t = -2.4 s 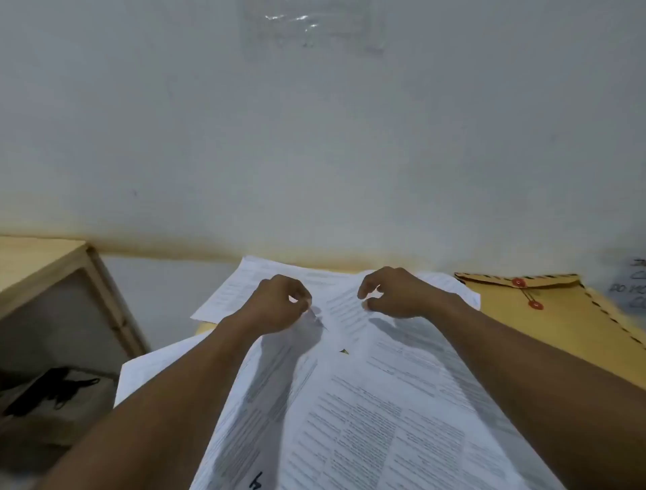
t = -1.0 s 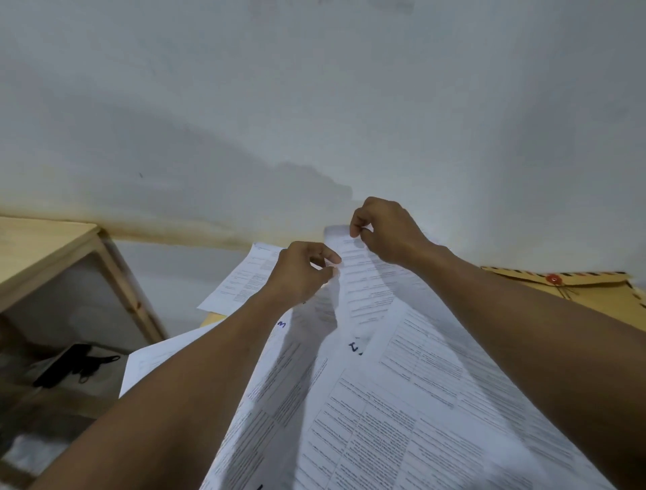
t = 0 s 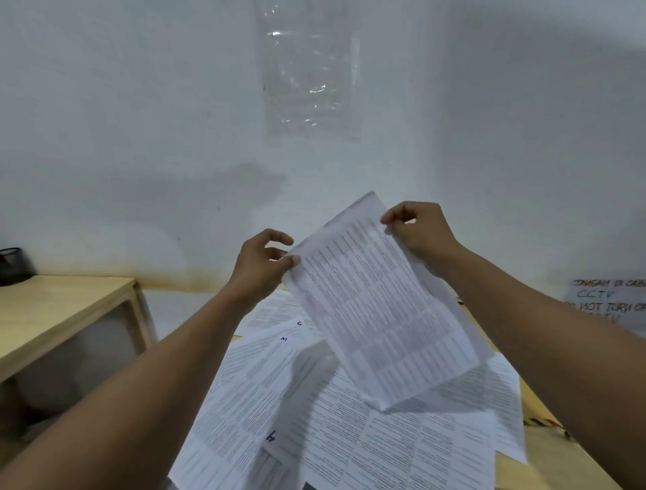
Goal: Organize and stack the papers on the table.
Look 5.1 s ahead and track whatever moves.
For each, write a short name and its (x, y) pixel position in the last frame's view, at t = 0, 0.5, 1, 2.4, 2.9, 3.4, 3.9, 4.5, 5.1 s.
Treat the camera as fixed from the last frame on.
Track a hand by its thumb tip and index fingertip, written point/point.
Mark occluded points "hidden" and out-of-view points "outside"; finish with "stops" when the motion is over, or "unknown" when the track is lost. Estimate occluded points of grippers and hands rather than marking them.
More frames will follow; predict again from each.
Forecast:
printed sheet marked 1: (384, 303) (350, 392) (329, 421) (305, 429) (315, 415) (341, 288) (328, 273) (301, 347) (303, 389)
printed sheet marked 2: (469, 394) (469, 394) (469, 394) (423, 372) (419, 360) (376, 191) (351, 171) hidden hidden
left hand: (297, 258)/(292, 248) (309, 315)/(311, 310) (296, 346)/(294, 341) (300, 361)/(303, 356) (320, 343)/(325, 337) (349, 230)/(353, 225) (314, 195)/(321, 190) (293, 251)/(292, 248) (304, 293)/(306, 288)
right hand: (396, 226)/(384, 225) (380, 312)/(375, 309) (373, 345)/(369, 338) (365, 344)/(364, 328) (376, 318)/(376, 311) (382, 201)/(395, 201) (356, 186)/(366, 211) (337, 248)/(334, 249) (340, 292)/(339, 288)

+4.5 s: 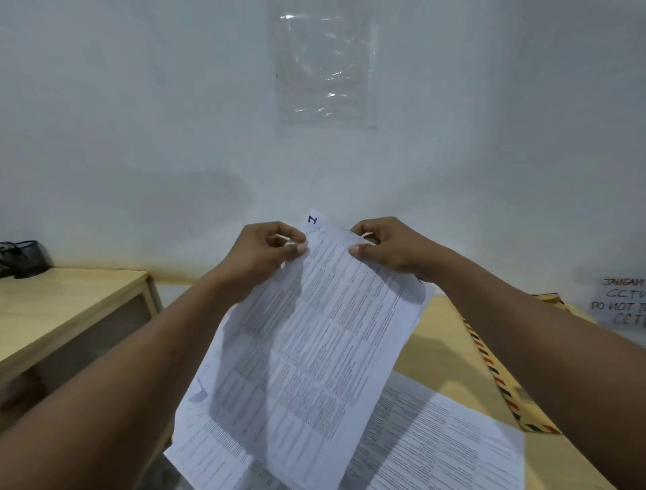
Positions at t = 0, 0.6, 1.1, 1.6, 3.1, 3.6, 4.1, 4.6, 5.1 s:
printed sheet marked 1: (313, 349) (315, 391) (319, 383) (319, 385) (306, 370) (240, 423) (209, 480) (238, 457) (255, 419)
printed sheet marked 3: (207, 450) (207, 450) (207, 450) (207, 450) (207, 450) (207, 450) (207, 450) (296, 400) (298, 364)
left hand: (305, 249)/(304, 245) (316, 291)/(318, 287) (312, 291)/(312, 283) (316, 287)/(314, 283) (294, 282)/(296, 275) (234, 319)/(237, 313) (210, 379)/(215, 373) (236, 361)/(241, 356) (247, 334)/(253, 329)
right hand: (351, 246)/(347, 246) (353, 291)/(352, 286) (345, 283)/(342, 285) (354, 279)/(340, 281) (345, 274)/(330, 271) (297, 310)/(286, 314) (281, 375)/(292, 341) (293, 364)/(310, 330) (300, 324)/(297, 326)

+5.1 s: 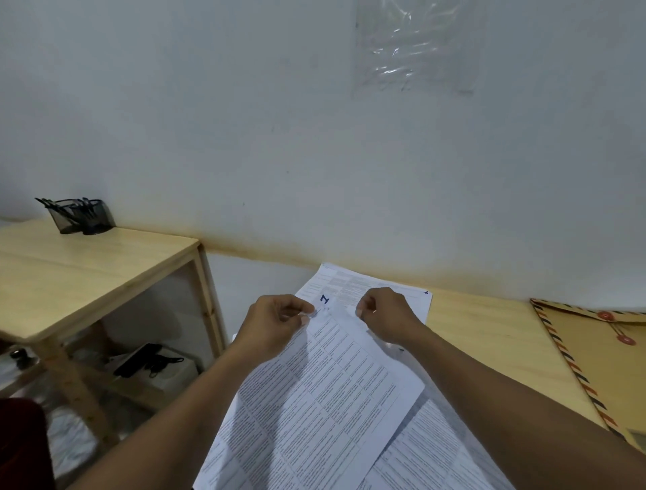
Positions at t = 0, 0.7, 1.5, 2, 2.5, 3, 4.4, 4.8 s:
printed sheet marked 1: (313, 409) (302, 435) (319, 364) (340, 273) (386, 278) (399, 311) (301, 417) (278, 440)
printed sheet marked 3: (419, 389) (405, 404) hidden hidden hidden hidden hidden hidden
printed sheet marked 4: (434, 455) (434, 455) (434, 455) (434, 455) (434, 455) (434, 455) (434, 455) outside
left hand: (307, 317)/(314, 313) (299, 348)/(308, 346) (317, 277)/(325, 274) (337, 181)/(351, 179) (393, 169)/(395, 159) (385, 196)/(395, 187) (302, 321)/(312, 311) (273, 362)/(289, 355)
right hand: (362, 313)/(359, 314) (352, 359)/(366, 349) (368, 272)/(358, 270) (395, 172)/(384, 177) (448, 154)/(442, 155) (508, 223)/(500, 221) (397, 335)/(386, 332) (400, 372)/(387, 354)

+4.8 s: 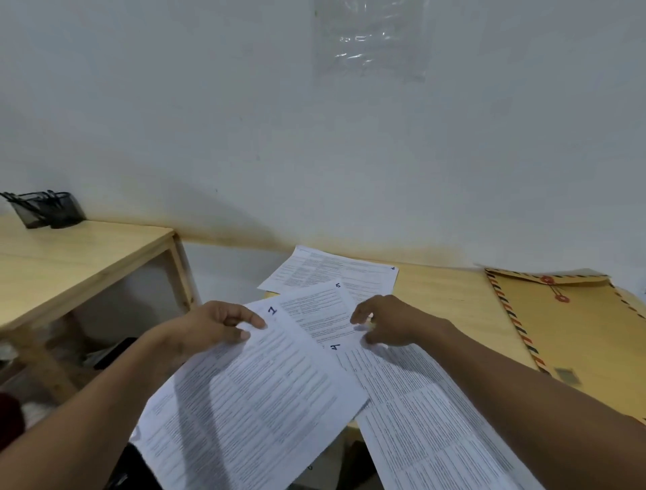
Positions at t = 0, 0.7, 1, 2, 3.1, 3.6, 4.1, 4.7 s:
printed sheet marked 1: (252, 404) (304, 390) (337, 355) (355, 336) (339, 342) (346, 338) (324, 375) (296, 376)
printed sheet marked 4: (434, 424) (434, 404) (429, 419) hidden hidden hidden hidden hidden
printed sheet marked 5: (313, 315) (313, 315) (313, 315) (313, 315) (313, 315) (313, 315) (313, 315) (342, 298)
left hand: (246, 336)/(261, 329) (303, 306)/(321, 298) (332, 271)/(351, 267) (342, 255)/(351, 250) (332, 258)/(345, 250) (339, 256)/(349, 251) (318, 299)/(326, 293) (295, 305)/(306, 298)
right hand: (364, 338)/(353, 324) (372, 293)/(373, 284) (385, 261)/(382, 254) (396, 239)/(394, 232) (414, 261)/(409, 256) (381, 245)/(369, 248) (366, 292)/(355, 295) (352, 311)/(369, 314)

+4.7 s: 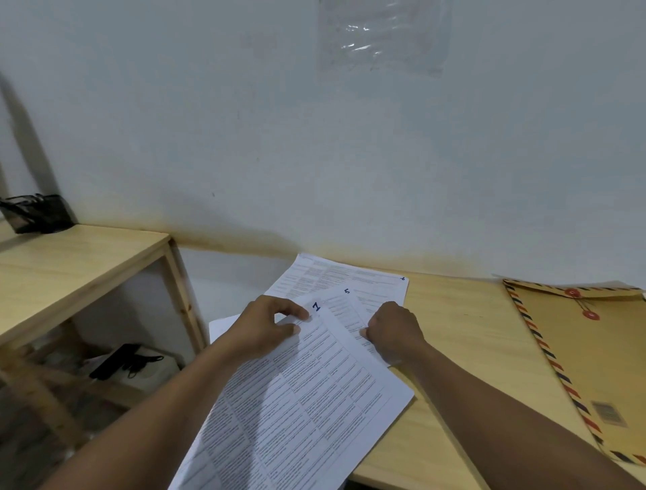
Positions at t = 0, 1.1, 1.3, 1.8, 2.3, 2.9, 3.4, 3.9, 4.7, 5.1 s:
printed sheet marked 1: (298, 409) (291, 405) (300, 406) (333, 374) (359, 358) (356, 364) (358, 367) (375, 369) (287, 378) (317, 383)
printed sheet marked 5: (348, 315) (362, 318) (367, 318) (425, 333) (472, 343) hidden hidden hidden hidden hidden
printed sheet marked 6: (338, 279) (338, 279) (338, 279) (338, 279) (338, 279) (338, 279) (338, 279) (338, 279) (366, 292) (391, 309)
left hand: (297, 326)/(309, 319) (305, 314)/(321, 312) (312, 314)/(328, 313) (345, 284)/(364, 286) (366, 274)/(384, 272) (367, 280)/(383, 272) (359, 290)/(371, 278) (358, 284)/(368, 275) (294, 301)/(312, 295) (322, 305)/(342, 301)
right hand: (359, 331)/(377, 334) (363, 332)/(376, 326) (368, 336)/(380, 315) (422, 318)/(400, 291) (426, 285)/(420, 279) (416, 292)/(401, 292) (422, 300)/(409, 304) (453, 313)/(443, 302) (383, 309)/(387, 322) (398, 325)/(419, 319)

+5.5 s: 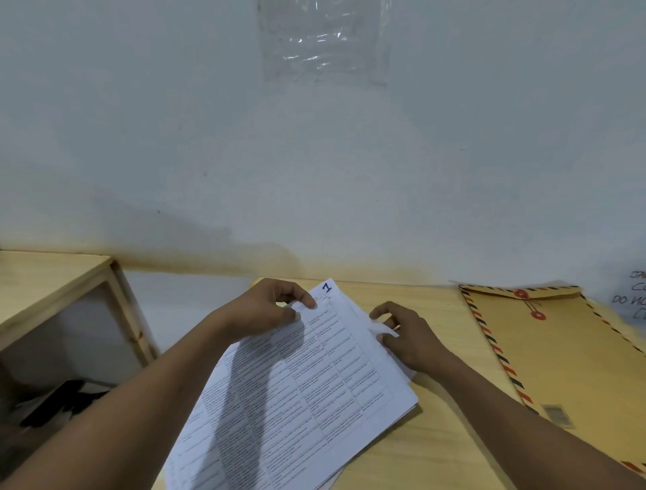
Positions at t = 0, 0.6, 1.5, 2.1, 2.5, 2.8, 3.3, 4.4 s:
printed sheet marked 1: (293, 394) (342, 367) (352, 379) (350, 378) (362, 389) (368, 386) (354, 375) (359, 348)
left hand: (295, 314)/(313, 308) (337, 281)/(355, 276) (348, 293)/(359, 291) (346, 291)/(353, 286) (354, 301)/(368, 300) (363, 296)/(372, 291) (340, 282)/(350, 280) (316, 269)/(328, 256)
right hand: (383, 339)/(373, 323) (423, 302)/(403, 311) (407, 311)/(412, 314) (411, 299)/(413, 319) (400, 281)/(401, 292) (396, 278)/(401, 292) (407, 283)/(412, 294) (425, 311)/(416, 305)

